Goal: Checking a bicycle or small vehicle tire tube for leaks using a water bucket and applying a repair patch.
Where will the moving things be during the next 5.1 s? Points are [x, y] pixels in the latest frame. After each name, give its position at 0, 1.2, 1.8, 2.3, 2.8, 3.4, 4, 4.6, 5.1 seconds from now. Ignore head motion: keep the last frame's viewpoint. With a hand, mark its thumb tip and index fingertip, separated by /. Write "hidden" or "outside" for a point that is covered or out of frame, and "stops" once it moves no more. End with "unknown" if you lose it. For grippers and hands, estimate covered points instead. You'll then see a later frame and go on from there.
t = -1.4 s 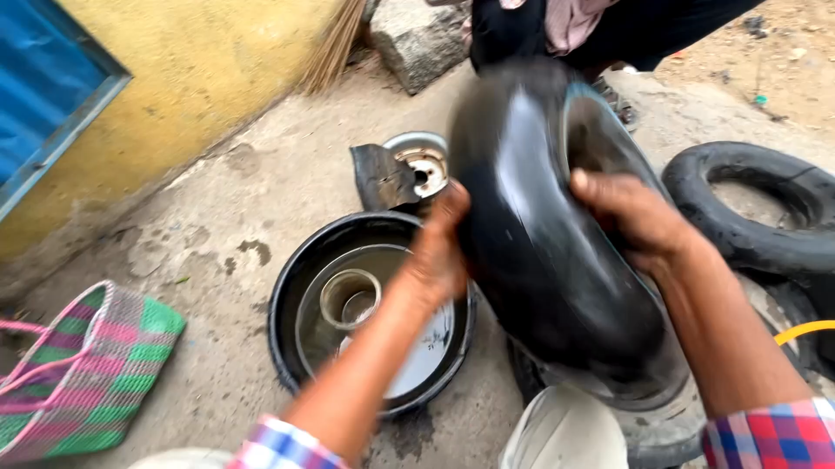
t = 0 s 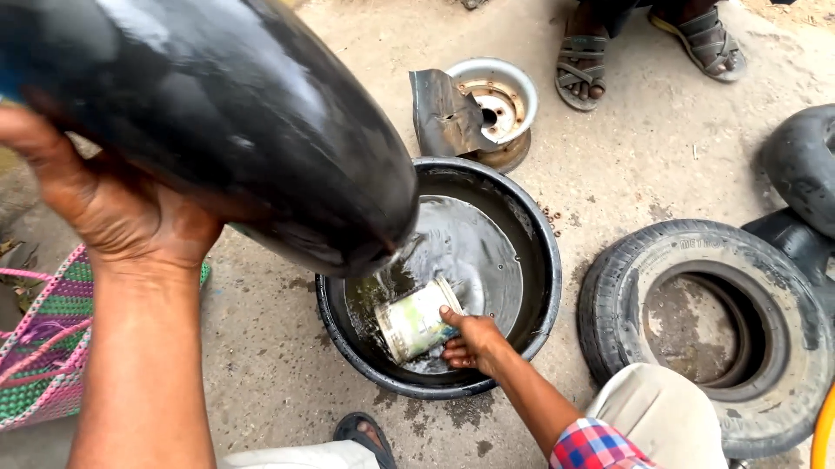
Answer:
inflated black inner tube: [228, 124] [380, 194] [398, 215] [404, 221] [418, 234] [421, 231] [420, 224] [430, 225] [444, 242]
dirty white plastic jar: [417, 320] outside outside outside outside outside outside outside outside
left hand: [21, 147]/[117, 46] [324, 199]/[380, 145] [337, 194]/[393, 149] [339, 187]/[394, 150] [333, 175]/[388, 142] [297, 169]/[376, 140] [299, 174]/[382, 141] [300, 172]/[399, 151] [307, 174]/[397, 151]
right hand: [443, 311]/[447, 333] [617, 88]/outside [537, 10]/outside [544, 14]/outside [549, 28]/outside [559, 29]/outside [566, 41]/outside [558, 42]/outside [553, 47]/outside

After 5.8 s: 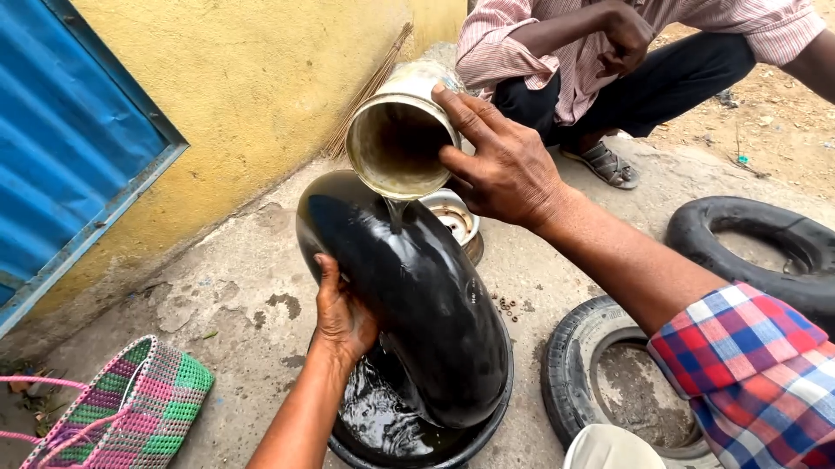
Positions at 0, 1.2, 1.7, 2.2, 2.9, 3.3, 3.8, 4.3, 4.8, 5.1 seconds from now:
inflated black inner tube: [410, 297] [415, 306] [418, 309] [414, 305] [414, 315] [396, 311] [376, 309] [381, 301] [373, 307] [383, 319]
dirty white plastic jar: [404, 133] [404, 135] [397, 133] [397, 131] [391, 126] [468, 197] [457, 379] [467, 347] [464, 280] [429, 158]
left hand: [316, 255]/[372, 245] [337, 259]/[376, 250] [341, 259]/[382, 251] [337, 258]/[381, 251] [333, 261]/[382, 251] [311, 266]/[358, 258] [299, 275]/[334, 272] [301, 270]/[336, 266] [287, 273]/[348, 268] [309, 274]/[356, 266]
right hand: [443, 178]/[457, 157] [443, 181]/[457, 163] [440, 177]/[452, 164] [441, 176]/[455, 167] [439, 181]/[450, 176] [470, 229]/[478, 189] [453, 360]/[479, 377] [458, 328]/[486, 332] [467, 305]/[479, 276] [457, 198]/[459, 169]

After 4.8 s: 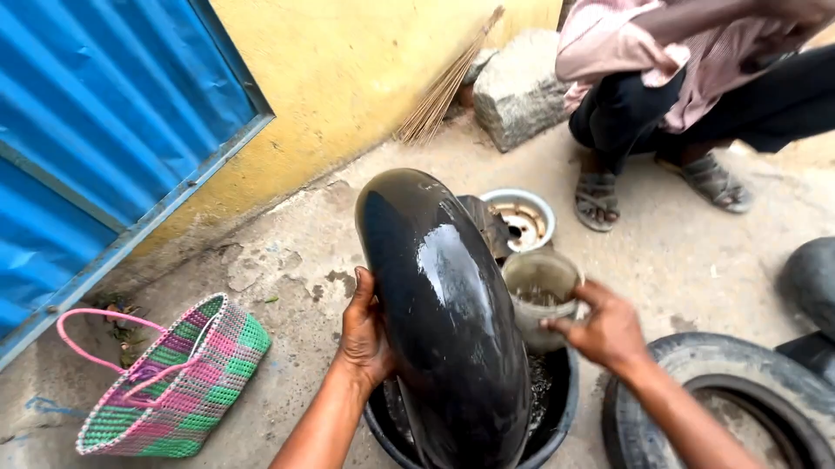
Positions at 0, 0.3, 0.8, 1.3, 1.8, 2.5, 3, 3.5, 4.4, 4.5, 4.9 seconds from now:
inflated black inner tube: [444, 319] [452, 334] [462, 340] [459, 329] [461, 338] [471, 341] [471, 344] [469, 336] [466, 333] stops
dirty white plastic jar: [541, 298] [538, 160] [477, 155] [478, 159] [480, 158] [478, 154] [481, 150] [475, 149] stops
left hand: [358, 269]/[420, 270] [381, 273]/[428, 268] [379, 277]/[438, 270] [376, 273]/[433, 263] [376, 270]/[437, 264] [388, 275]/[437, 269] [392, 281]/[444, 274] [397, 278]/[440, 264] stops
right hand: [542, 328]/[559, 297] [563, 212]/[574, 178] [516, 208]/[531, 174] [525, 203]/[537, 180] [524, 206]/[539, 183] [527, 200]/[540, 181] [532, 199]/[546, 185] [525, 195]/[539, 187] [523, 195]/[534, 186] [519, 196]/[532, 187] [517, 196]/[535, 193]

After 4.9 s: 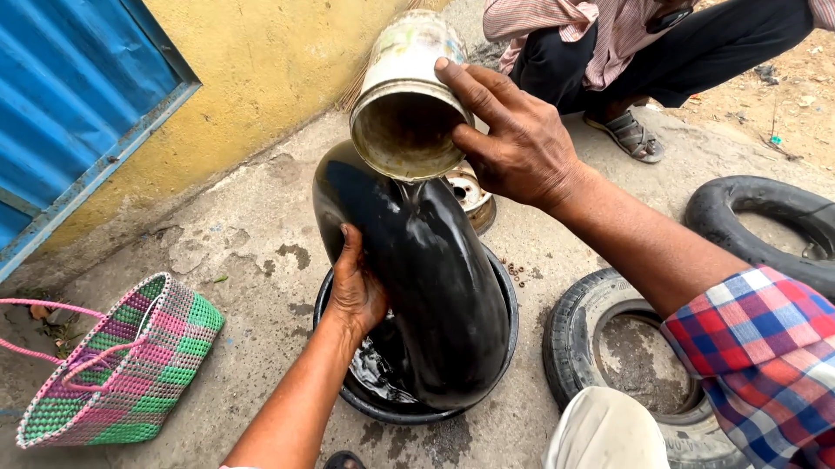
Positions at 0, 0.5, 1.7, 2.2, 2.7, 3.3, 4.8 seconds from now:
inflated black inner tube: [417, 274] [414, 273] [403, 272] [378, 264] [371, 251] [350, 257] [403, 274]
dirty white plastic jar: [410, 98] [413, 104] [484, 166] [475, 283] [460, 307] [466, 333] [434, 127]
left hand: [345, 226]/[394, 220] [345, 221]/[380, 215] [317, 225]/[369, 217] [292, 226]/[338, 218] [287, 214]/[333, 209] [245, 209]/[305, 206] [326, 228]/[379, 217]
right hand: [456, 141]/[471, 136] [458, 145]/[474, 141] [479, 200]/[498, 180] [461, 309]/[455, 296] [459, 345]/[452, 344] [471, 362]/[474, 330] [482, 166]/[479, 140]

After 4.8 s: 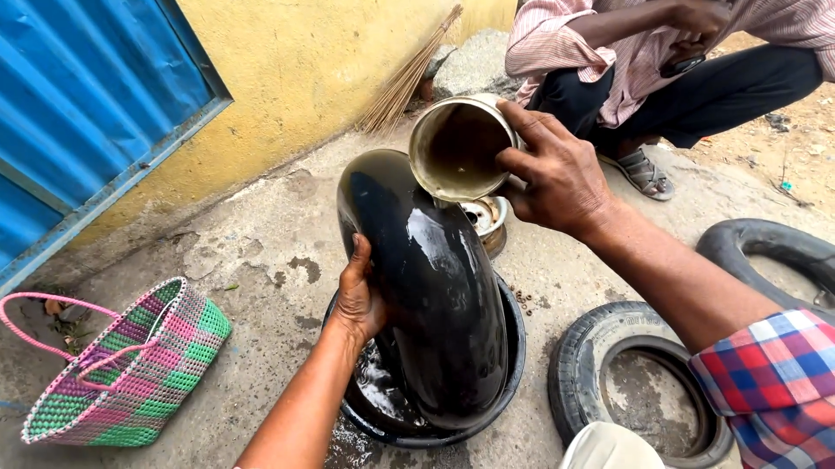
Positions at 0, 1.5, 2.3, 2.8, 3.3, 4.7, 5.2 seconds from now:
inflated black inner tube: [425, 287] [435, 290] [437, 287] [437, 286] [434, 284] [397, 252] [397, 249]
dirty white plastic jar: [465, 149] [460, 145] [457, 139] [455, 141] [457, 142] [470, 125] [475, 121]
left hand: [357, 238]/[403, 231] [365, 235]/[410, 231] [363, 238]/[411, 236] [362, 242]/[417, 239] [373, 241]/[425, 241] [359, 235]/[397, 229] [358, 231]/[397, 223]
right hand: [507, 187]/[507, 163] [494, 180]/[503, 163] [494, 178]/[504, 160] [490, 183]/[500, 161] [500, 176]/[505, 163] [522, 166]/[519, 152] [528, 159]/[524, 148]

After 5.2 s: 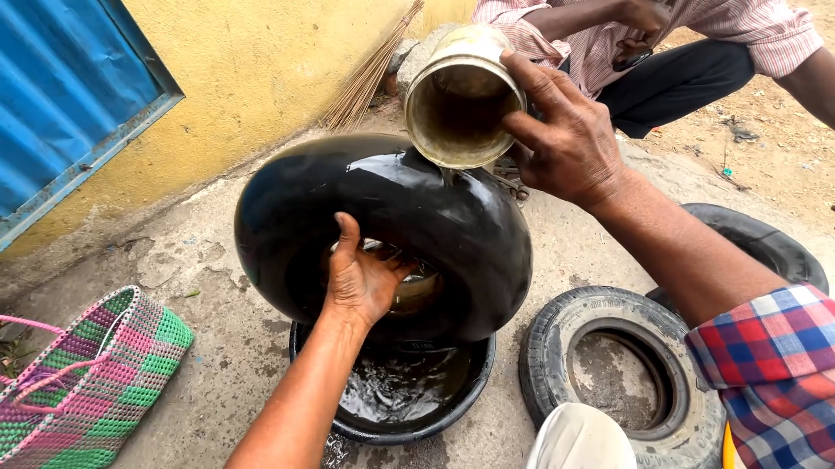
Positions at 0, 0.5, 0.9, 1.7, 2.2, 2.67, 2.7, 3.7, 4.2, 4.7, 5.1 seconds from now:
inflated black inner tube: [384, 237] [385, 238] [383, 238] [381, 240] [370, 241] [362, 238] [362, 238] [335, 226] [332, 207] [324, 212] [314, 231]
dirty white plastic jar: [465, 99] [465, 97] [464, 97] [465, 92] [466, 86] [467, 84] [466, 84] [569, 221] [393, 366] [431, 359] [461, 345]
left hand: [344, 217]/[382, 210] [365, 224]/[393, 218] [359, 226]/[388, 218] [366, 225]/[387, 217] [354, 222]/[383, 219] [353, 223]/[376, 214] [353, 223]/[375, 213] [315, 213]/[345, 201] [316, 204]/[336, 191] [308, 203]/[332, 192] [298, 210]/[325, 203]
right hand: [518, 139]/[516, 126] [517, 139]/[518, 129] [518, 142]/[517, 130] [518, 138]/[518, 127] [517, 134]/[519, 128] [514, 135]/[517, 125] [514, 137]/[517, 125] [565, 252]/[589, 245] [411, 358]/[415, 377] [443, 343]/[463, 370] [456, 360]/[482, 343]

